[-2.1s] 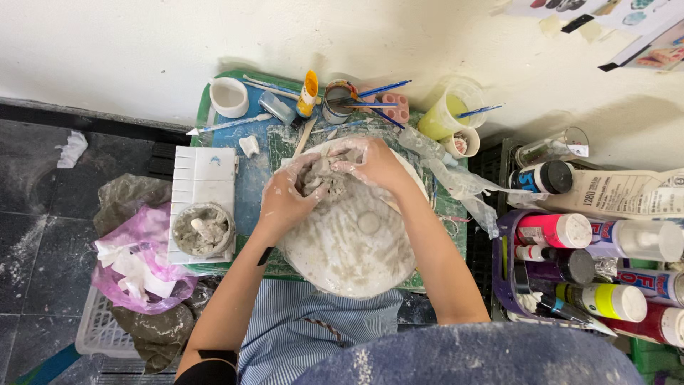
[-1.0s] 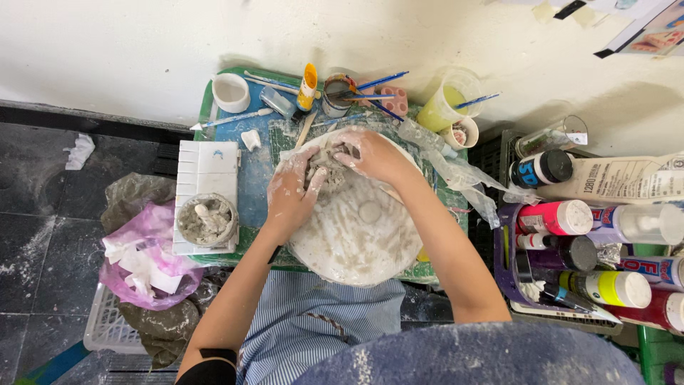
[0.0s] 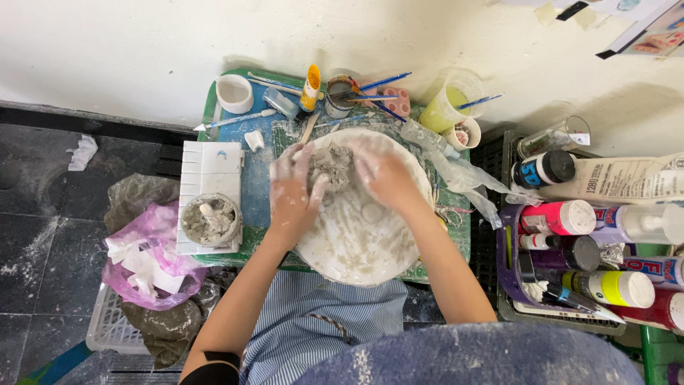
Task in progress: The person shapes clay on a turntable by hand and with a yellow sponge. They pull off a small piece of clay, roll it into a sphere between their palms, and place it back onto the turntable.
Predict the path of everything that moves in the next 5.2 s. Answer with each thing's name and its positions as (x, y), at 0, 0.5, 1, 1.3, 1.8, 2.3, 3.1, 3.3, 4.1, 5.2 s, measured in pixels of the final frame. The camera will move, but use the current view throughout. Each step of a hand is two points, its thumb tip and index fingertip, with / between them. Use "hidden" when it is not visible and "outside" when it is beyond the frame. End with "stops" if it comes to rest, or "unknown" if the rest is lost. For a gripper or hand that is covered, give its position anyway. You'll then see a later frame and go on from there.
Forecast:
yellow sponge: (446, 239) (446, 239) (446, 239) (446, 239) (446, 239) (446, 239) (446, 239) (446, 239) (449, 233) (476, 232)
left hand: (326, 177)/(310, 143) (325, 189)/(302, 144) (317, 235)/(319, 227) (329, 238)/(333, 215) (338, 240)/(342, 221) (339, 240)/(341, 231) (362, 248)/(352, 205) (364, 254)/(352, 218) (372, 249)/(370, 210) (374, 259)/(369, 219)
right hand: (355, 160)/(344, 138) (380, 191)/(385, 157) (370, 233)/(380, 202) (373, 231)/(381, 202) (364, 229)/(373, 202) (394, 231)/(393, 223) (367, 259)/(393, 220) (382, 238)/(409, 201) (429, 244)/(450, 229) (473, 245)/(478, 235)

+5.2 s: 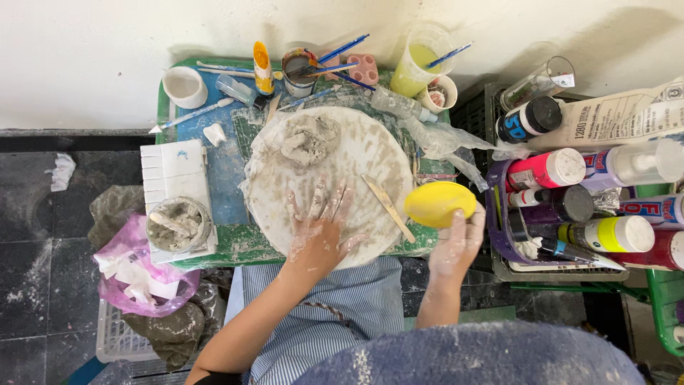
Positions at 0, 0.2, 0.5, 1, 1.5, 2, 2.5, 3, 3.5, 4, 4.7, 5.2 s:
yellow sponge: (439, 204) (446, 201) (446, 203) (383, 188) (331, 200) (346, 188) (372, 210) (368, 209) (368, 170) (342, 178) (348, 200) (351, 220)
wooden modeling knife: (388, 207) (388, 207) (389, 215) (263, 174) (265, 164) (265, 164) (269, 208) (341, 239) (356, 232) (268, 153) (274, 152) (274, 152)
left hand: (356, 239)/(344, 200) (374, 240)/(379, 213) (398, 268)/(411, 256) (283, 222)/(283, 209) (326, 228)/(303, 178) (327, 233)/(305, 177) (332, 235)/(310, 204) (341, 251)/(336, 224) (358, 256)/(346, 233) (333, 232)/(305, 189) (328, 219)/(304, 178) (336, 239)/(320, 209)
right hand: (457, 211)/(462, 199) (468, 209)/(470, 194) (464, 202)/(458, 180) (374, 192)/(387, 177) (343, 217)/(333, 208) (346, 193)/(346, 183) (365, 210)/(371, 200) (362, 198)/(369, 189) (362, 175)/(362, 163) (342, 186)/(336, 177) (341, 196)/(341, 183) (350, 210)/(353, 200)

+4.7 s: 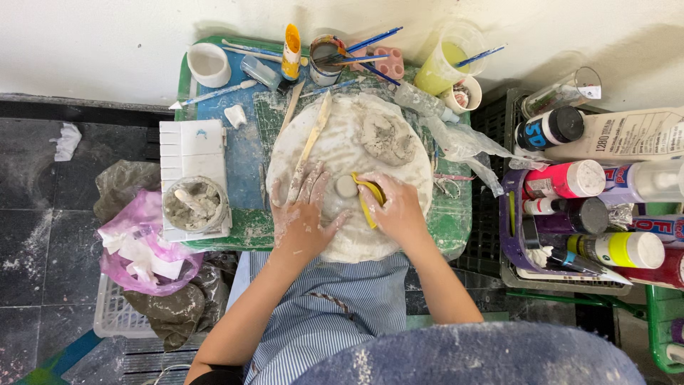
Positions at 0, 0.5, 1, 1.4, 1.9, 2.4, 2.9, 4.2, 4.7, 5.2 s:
yellow sponge: (369, 197) (369, 217) (392, 209) (391, 211) (389, 212) (408, 213) (406, 213) (394, 203) (398, 198) (386, 184)
left hand: (346, 214)/(325, 171) (350, 234)/(337, 203) (362, 219)/(339, 171) (359, 218)/(356, 180) (367, 220)/(347, 175) (402, 183)/(418, 128) (404, 193)/(409, 139) (350, 232)/(335, 188) (350, 226)/(331, 181) (356, 223)/(335, 179)
right hand: (362, 192)/(362, 179) (370, 207)/(373, 198) (400, 200)/(405, 191) (398, 201)/(403, 191) (397, 202)/(401, 192) (422, 202)/(425, 196) (424, 206)/(426, 200) (392, 189)/(392, 177) (392, 190)/(394, 179) (373, 182)/(375, 176)

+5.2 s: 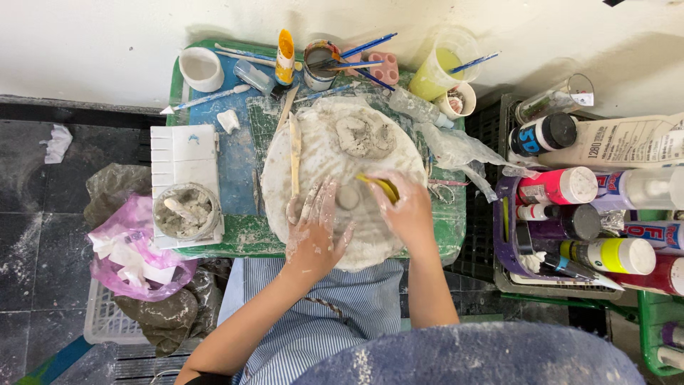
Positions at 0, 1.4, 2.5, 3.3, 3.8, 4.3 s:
yellow sponge: (382, 187) hidden (365, 204) (366, 226) (396, 215) (379, 216)
left hand: (351, 227)/(330, 183) (344, 240)/(315, 172) (358, 241)/(318, 173) (356, 243)/(322, 179) (361, 246)/(326, 183) (352, 238)/(325, 175)
right hand: (368, 185)/(370, 179) (357, 239)/(342, 223) (359, 207)/(363, 196) (362, 212)/(371, 202) (394, 200)/(399, 190) (377, 238)/(382, 208)

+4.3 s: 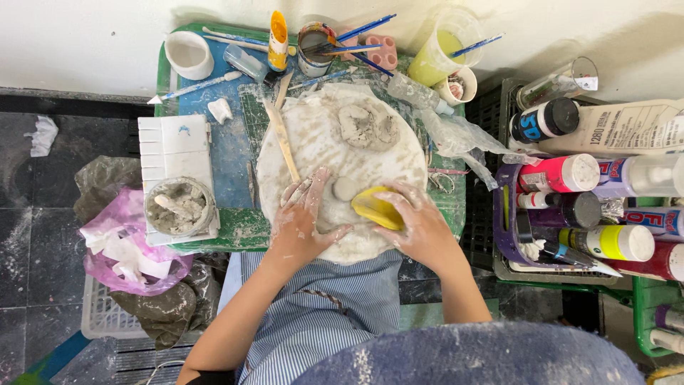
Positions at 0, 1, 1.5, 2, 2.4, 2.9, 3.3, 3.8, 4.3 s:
yellow sponge: (377, 207) (466, 34) (460, 30) (463, 36) (473, 70) (360, 197) (385, 190) (379, 205) (376, 212)
right hand: (375, 230)/(380, 200) (469, 39)/(469, 24) (468, 30)/(463, 25) (453, 41)/(460, 31) (468, 74)/(480, 61) (360, 223)/(356, 213) (382, 195)/(381, 183) (371, 203)/(375, 195) (373, 200)/(377, 190)

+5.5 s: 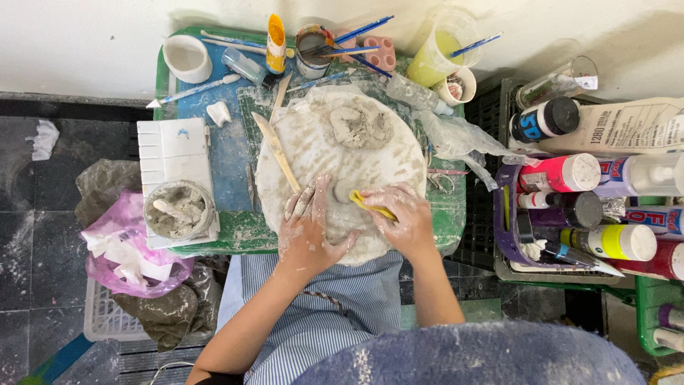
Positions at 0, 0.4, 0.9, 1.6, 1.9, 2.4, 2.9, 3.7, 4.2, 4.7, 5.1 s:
yellow sponge: (373, 205) (374, 192) (365, 199) (384, 200) (370, 208) (370, 204) (382, 185) (423, 194) (393, 173) stops
wooden modeling knife: (277, 152) (277, 152) (277, 152) (277, 152) (277, 152) (277, 152) (277, 152) (277, 152) (277, 152) (277, 152) (267, 164)
left hand: (355, 233)/(320, 176) (349, 234)/(320, 171) (336, 234)/(323, 162) (335, 228)/(324, 162) (353, 230)/(322, 177) (355, 230)/(326, 183) (354, 230)/(322, 178) (350, 231)/(322, 175) (326, 244)/(322, 222) (291, 203)/(286, 181) (287, 175)/(266, 145)
right hand: (367, 209)/(371, 203) (383, 209)/(368, 201) (375, 219)/(360, 212) (375, 204)/(376, 195) (365, 209)/(370, 200) (364, 205)/(371, 198) (374, 188)/(379, 181) (432, 180)/(434, 175) (411, 169)/(418, 149) (376, 212)/(379, 200) (387, 201)/(395, 190)

